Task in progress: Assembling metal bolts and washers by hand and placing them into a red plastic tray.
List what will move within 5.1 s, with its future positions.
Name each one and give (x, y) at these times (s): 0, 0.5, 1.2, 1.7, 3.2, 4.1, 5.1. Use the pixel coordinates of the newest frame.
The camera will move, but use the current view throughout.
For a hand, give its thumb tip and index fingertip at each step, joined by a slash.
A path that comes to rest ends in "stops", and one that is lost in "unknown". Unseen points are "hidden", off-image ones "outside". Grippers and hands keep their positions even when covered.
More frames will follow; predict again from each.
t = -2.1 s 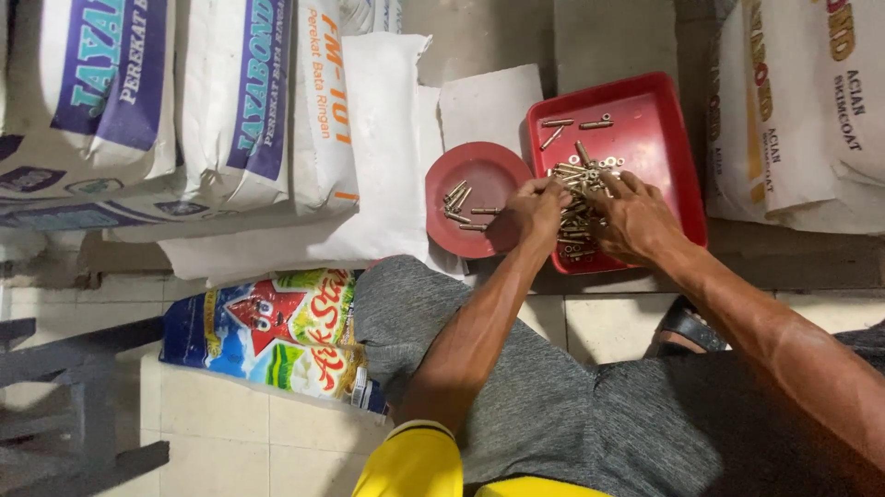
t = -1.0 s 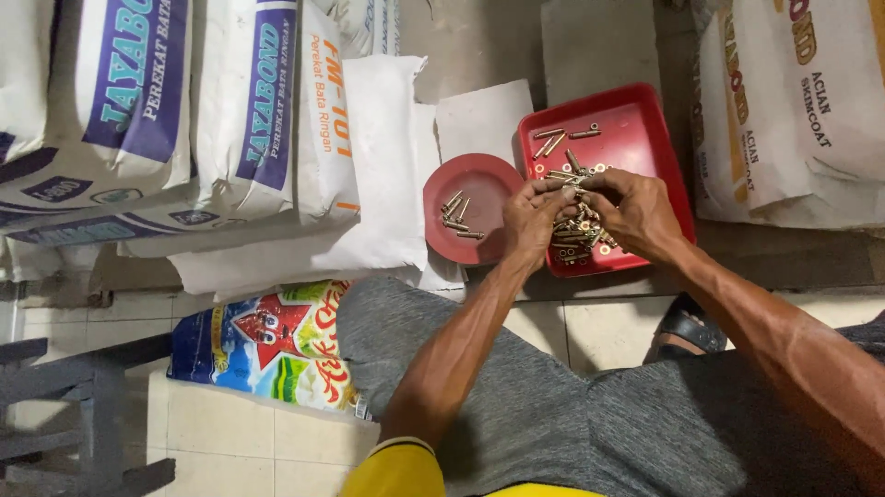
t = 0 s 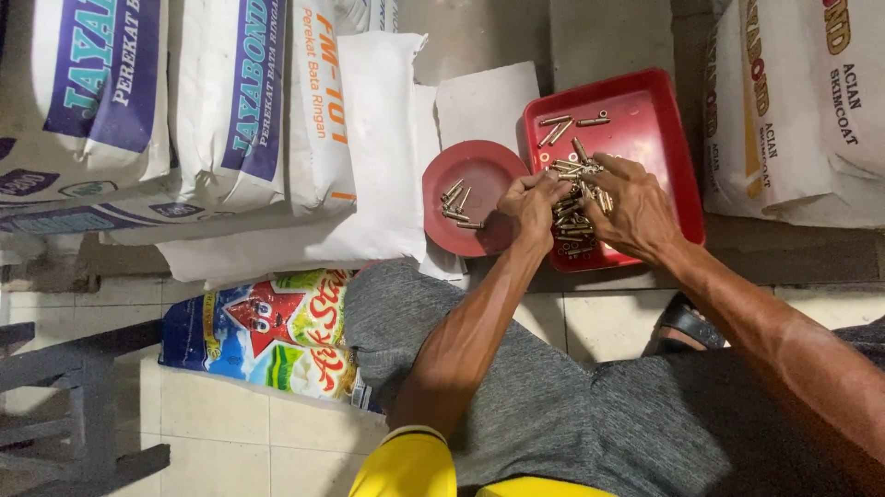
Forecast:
brass anchor bolt: (470, 225) (470, 225) (470, 225) hidden (571, 176) hidden hidden
left hand: (554, 173)/(545, 176) (549, 178)/(542, 182) (552, 184)/(545, 184) (477, 220)/(481, 215) (556, 170)/(548, 177) (551, 180)/(542, 188) (551, 183)/(543, 189)
right hand: (588, 201)/(581, 190) (583, 215)/(578, 201) (596, 242)/(577, 211) (598, 242)/(582, 211) (595, 195)/(582, 179) (589, 216)/(581, 200) (592, 233)/(580, 198)

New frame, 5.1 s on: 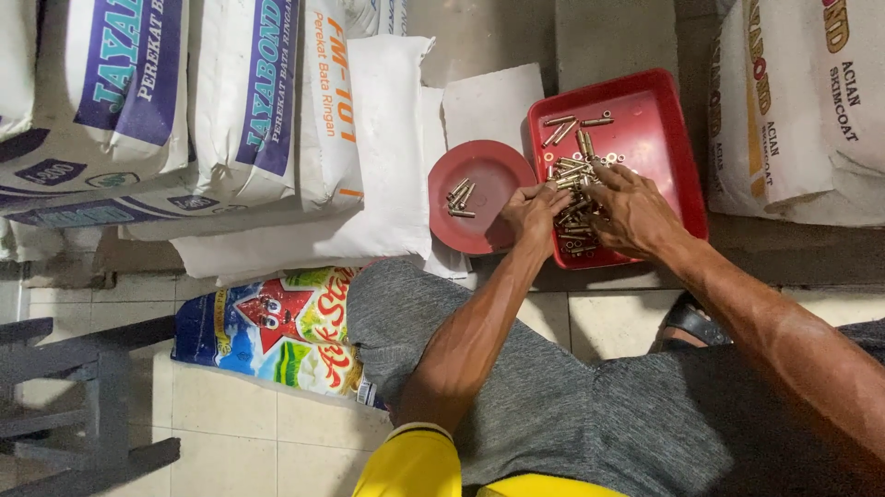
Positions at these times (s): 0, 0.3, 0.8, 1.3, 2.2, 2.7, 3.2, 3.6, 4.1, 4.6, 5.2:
left hand: (556, 180)/(548, 186) (554, 180)/(546, 188) (521, 178)/(520, 179) (500, 189)/(497, 180) (564, 163)/(555, 164) (561, 167)/(552, 171) (561, 173)/(553, 178) (559, 175)/(551, 179) (466, 202)/(463, 194) (498, 187)/(489, 183) (567, 166)/(551, 170)
right hand: (596, 229)/(585, 194) (597, 229)/(585, 201) (608, 240)/(590, 194) (618, 235)/(603, 196) (594, 205)/(584, 180) (593, 212)/(587, 192) (598, 224)/(590, 201) (601, 225)/(585, 185) (612, 226)/(600, 190) (616, 229)/(601, 195) (595, 210)/(583, 172)

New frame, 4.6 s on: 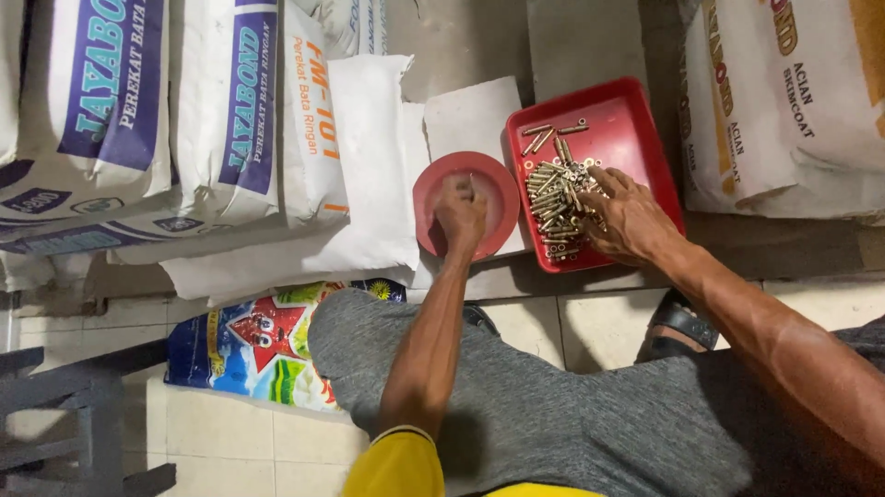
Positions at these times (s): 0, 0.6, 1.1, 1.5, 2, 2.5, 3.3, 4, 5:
brass anchor bolt: (447, 223) (447, 223) (447, 223) (447, 223) (447, 223) (447, 223) (469, 195) (550, 193) hidden
left hand: (479, 197)/(470, 194) (542, 174)/(528, 179) (541, 177)/(529, 182) (538, 182)/(526, 186) (536, 183)/(526, 188) (531, 186)/(525, 186) (482, 193)/(478, 195) (539, 184)/(532, 184) (535, 191)/(524, 194)
right hand: (593, 232)/(576, 200) (571, 215)/(558, 180) (571, 212)/(563, 181) (566, 217)/(564, 206) (574, 230)/(558, 186) (578, 237)/(563, 196) (585, 232)/(573, 206) (573, 215)/(561, 189) (570, 221)/(555, 185)

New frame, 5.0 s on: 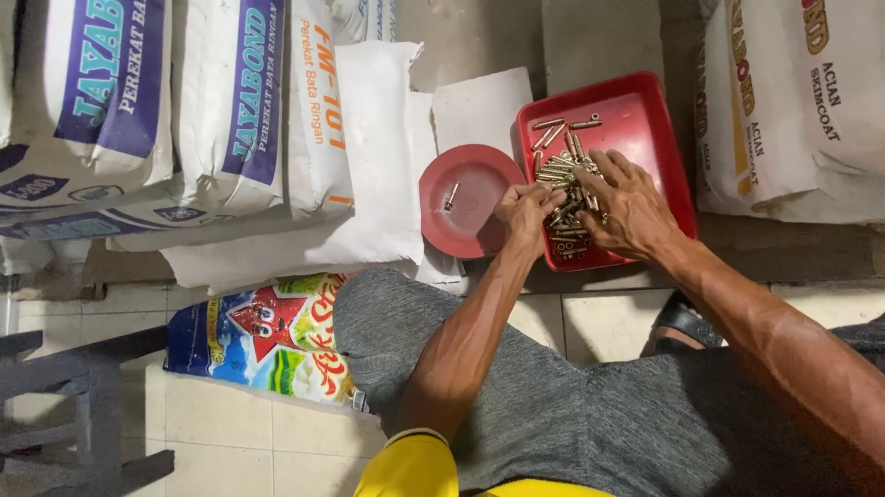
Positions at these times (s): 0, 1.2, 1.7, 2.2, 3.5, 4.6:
brass anchor bolt: (452, 195) hidden (522, 186) (560, 177) hidden hidden
left hand: (549, 186)/(537, 189) (480, 194)/(466, 181) (505, 183)/(511, 168) (555, 173)/(540, 169) (557, 177)/(544, 178) (582, 198)/(588, 182)
right hand: (585, 218)/(571, 181) (596, 226)/(583, 196) (602, 213)/(593, 188) (597, 204)/(586, 172) (595, 204)/(587, 188) (592, 172)/(588, 152)

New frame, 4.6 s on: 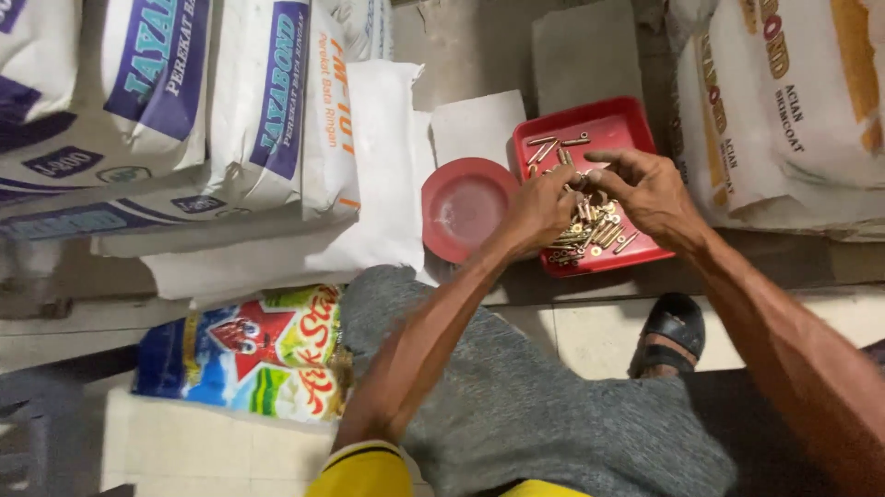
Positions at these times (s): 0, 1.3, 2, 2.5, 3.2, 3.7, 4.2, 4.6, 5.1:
brass anchor bolt: (578, 181) (583, 216) (583, 216) (579, 219) (580, 217) (560, 190) (568, 185) stops
left hand: (579, 205)/(583, 191) (570, 223)/(565, 212) (579, 227)/(588, 225) (577, 227)/(580, 225) (573, 225)/(584, 216) (546, 180)/(542, 183) (553, 177)/(550, 169) stops
right hand: (591, 179)/(587, 161) (600, 216)/(609, 214) (588, 216)/(587, 207) (592, 219)/(589, 212) (590, 210)/(592, 216) (568, 197)/(571, 184) (581, 190)/(583, 191) stops

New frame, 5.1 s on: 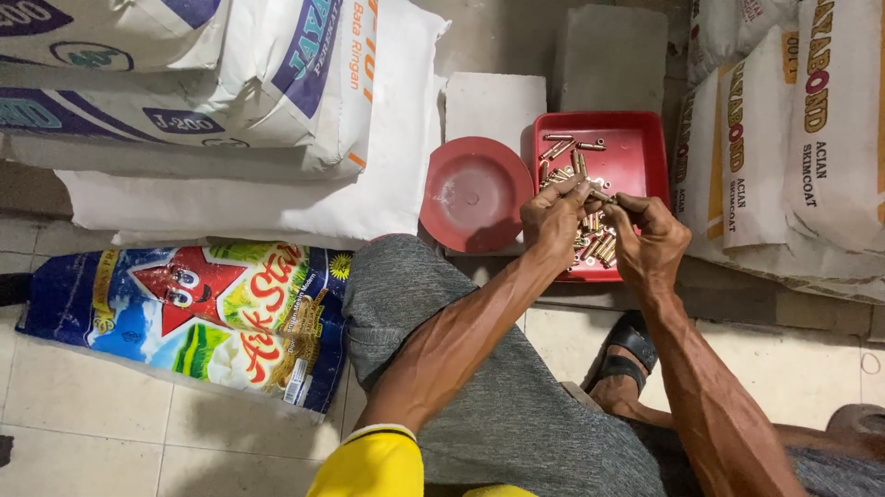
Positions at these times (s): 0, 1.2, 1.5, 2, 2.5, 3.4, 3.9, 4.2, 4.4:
right hand: (610, 204)/(619, 198) (609, 214)/(609, 218) (621, 201)/(616, 228) (611, 200)/(614, 199) (610, 202)/(621, 197) (610, 205)/(618, 199) (605, 201)/(615, 197) (607, 195)/(600, 213) (615, 199)/(604, 221)

